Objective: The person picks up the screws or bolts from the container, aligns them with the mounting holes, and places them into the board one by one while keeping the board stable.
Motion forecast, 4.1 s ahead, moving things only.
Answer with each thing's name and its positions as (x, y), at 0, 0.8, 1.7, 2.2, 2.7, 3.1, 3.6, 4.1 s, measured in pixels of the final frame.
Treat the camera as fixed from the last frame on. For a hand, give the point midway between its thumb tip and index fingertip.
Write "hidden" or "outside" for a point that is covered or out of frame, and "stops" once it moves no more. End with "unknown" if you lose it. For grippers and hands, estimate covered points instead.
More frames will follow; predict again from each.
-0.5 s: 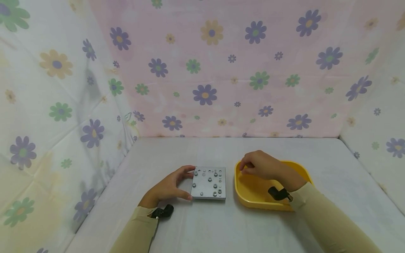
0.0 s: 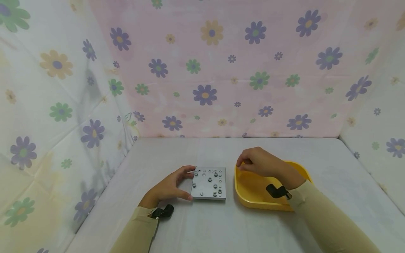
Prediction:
small silver screw: (237, 167) (227, 164) (217, 165) (218, 169) stops
right hand: (234, 168) (223, 163) (213, 164) (213, 167) (215, 169) (215, 169) (216, 170) (216, 172)

